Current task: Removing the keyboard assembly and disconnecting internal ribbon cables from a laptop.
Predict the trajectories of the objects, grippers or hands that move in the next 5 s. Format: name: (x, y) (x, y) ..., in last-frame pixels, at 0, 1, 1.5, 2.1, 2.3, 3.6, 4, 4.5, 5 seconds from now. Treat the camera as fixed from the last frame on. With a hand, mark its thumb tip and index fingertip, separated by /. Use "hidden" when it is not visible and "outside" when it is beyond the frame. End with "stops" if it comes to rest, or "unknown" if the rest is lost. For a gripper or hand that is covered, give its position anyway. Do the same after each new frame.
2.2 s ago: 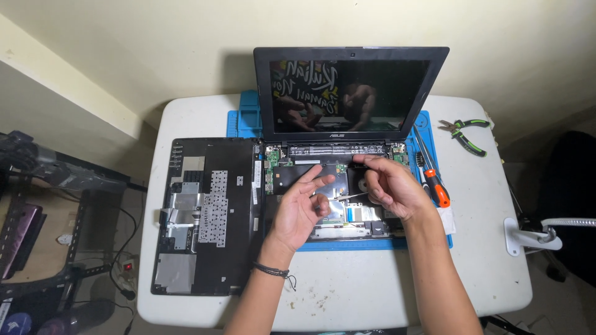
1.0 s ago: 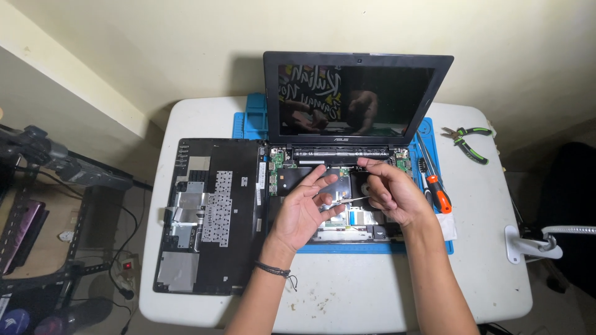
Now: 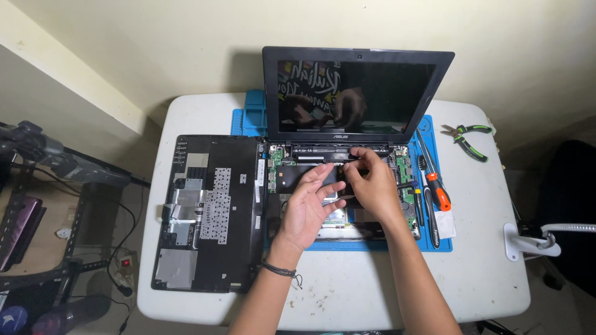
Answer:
long black laptop battery: (339, 153) (357, 172) (321, 178) (245, 186) (250, 186) (248, 196) stops
black screwdriver with blue cap: (352, 196) (352, 196) (352, 196) (361, 194) (359, 193) (372, 186) (395, 174) (372, 171) (357, 187)
left hand: (319, 182)/(328, 164) (318, 184)/(327, 177) (326, 209)/(314, 183) (246, 209)/(236, 192) (251, 206)/(241, 189) (342, 203)/(345, 196) (338, 198)/(331, 172) (330, 198)/(310, 175) (336, 192)/(333, 188)
right hand: (349, 166)/(353, 151) (367, 179)/(363, 171) (331, 203)/(327, 186) (385, 196)/(374, 178) (384, 195)/(375, 179) (389, 185)/(404, 170) (442, 163)/(440, 160) (411, 168)/(425, 162) (414, 160)/(431, 145)

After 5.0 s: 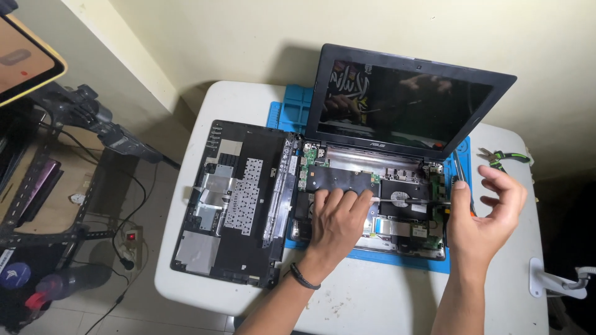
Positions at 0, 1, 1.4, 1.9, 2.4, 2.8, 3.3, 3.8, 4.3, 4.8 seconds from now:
black heatsink plate: (340, 181) (340, 181) (340, 181) (340, 181) (349, 179) (358, 188) (355, 189) (367, 189) (283, 192) (271, 198)
black screwdriver with blue cap: (414, 202) (409, 212) (409, 212) (425, 199) (399, 192) (452, 194) (446, 197) (454, 200) (438, 200) (433, 200)
left hand: (372, 201)/(369, 196) (360, 217)/(359, 218) (360, 215)/(360, 217) (364, 192)/(364, 190) (354, 187)/(354, 178) (363, 199)/(354, 165) (359, 202)/(354, 174) (369, 200)/(364, 177) (283, 190)/(246, 163) (301, 192)/(283, 168)
right hand: (462, 181)/(485, 169) (317, 162)/(324, 162) (320, 157)/(329, 160) (489, 203)/(515, 197) (443, 188)/(408, 173) (500, 200)/(470, 195) (492, 198)/(462, 195) (506, 209)/(477, 203) (495, 204)/(465, 199) (490, 204)/(464, 204)

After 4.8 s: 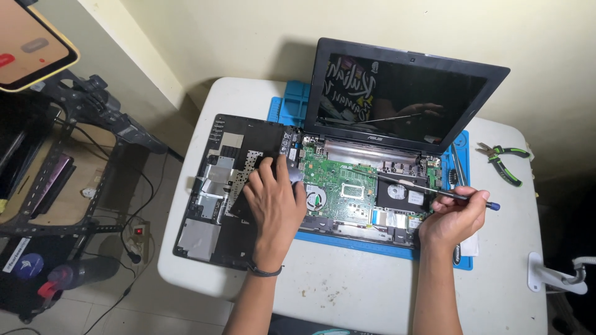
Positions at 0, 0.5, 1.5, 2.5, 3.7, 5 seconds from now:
black heatsink plate: (270, 187) (262, 187) (265, 175) stops
black screwdriver with blue cap: (426, 188) (424, 189) (436, 196) (419, 177) (450, 188) (470, 182)
left hand: (299, 183)/(282, 158) (296, 183)/(287, 158) (362, 194)/(364, 170) (371, 185)/(374, 178) (379, 191)/(384, 176) (372, 194)/(377, 189)
right hand: (485, 195)/(459, 195) (484, 194)/(459, 194) (498, 196)/(464, 196) (470, 183)/(450, 166) (497, 187)/(484, 180) (515, 186)/(520, 178)

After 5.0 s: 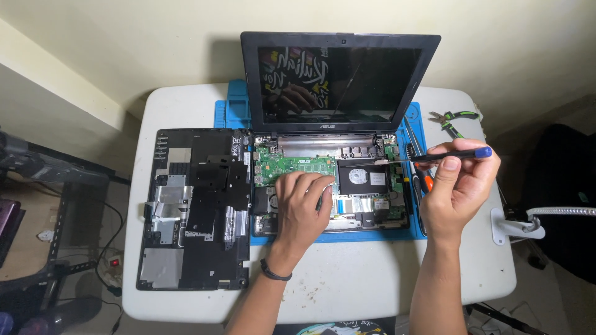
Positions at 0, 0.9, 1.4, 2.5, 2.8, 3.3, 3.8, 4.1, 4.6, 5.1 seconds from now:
black screwdriver with blue cap: (414, 160) (406, 150) (400, 140) (383, 120) (391, 120) (393, 115) (396, 116) (397, 115) stops
right hand: (455, 157)/(459, 148) (438, 147)/(435, 135) (425, 132)/(430, 115) (399, 102)/(394, 74) (403, 97)/(415, 68) (416, 91)/(422, 60) (413, 98)/(428, 65) (422, 96)/(429, 64) (408, 102)/(428, 75) (431, 101)/(435, 68)

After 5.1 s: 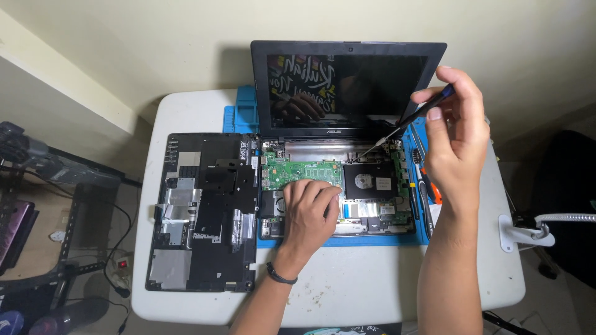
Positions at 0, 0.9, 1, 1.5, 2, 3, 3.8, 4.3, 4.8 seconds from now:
black screwdriver with blue cap: (405, 124) (409, 123) (413, 124) (432, 129) (427, 156) (426, 160) (444, 147) (436, 131) (432, 123)
left hand: (333, 193)/(340, 193) (333, 193)/(340, 192) (333, 193)/(340, 192) (335, 193)/(336, 179) (320, 184)/(325, 174) (338, 191)/(340, 172) (337, 195)/(342, 184) stops
right hand: (436, 107)/(440, 74) (438, 103)/(449, 74) (446, 113)/(451, 75) (463, 106)/(490, 84) (473, 133)/(502, 116) (473, 147)/(501, 132) (485, 134)/(505, 116) (465, 108)/(473, 95) (456, 100)/(463, 74)

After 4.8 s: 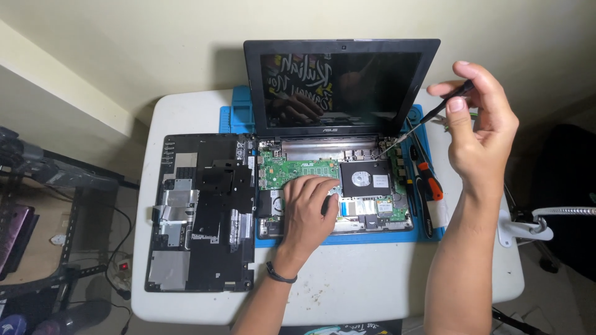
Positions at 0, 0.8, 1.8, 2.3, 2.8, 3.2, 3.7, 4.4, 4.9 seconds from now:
black screwdriver with blue cap: (426, 120) (426, 123) (428, 121) (430, 119) (432, 118) (434, 119) (433, 137) (395, 159) (373, 169)
right hand: (449, 97)/(456, 71) (430, 104)/(453, 81) (443, 98)/(460, 71) (459, 99)/(470, 65) (458, 100)/(471, 65) (463, 99)/(475, 66) (478, 116)/(510, 86) (433, 143)/(455, 117) (404, 154)/(423, 124)

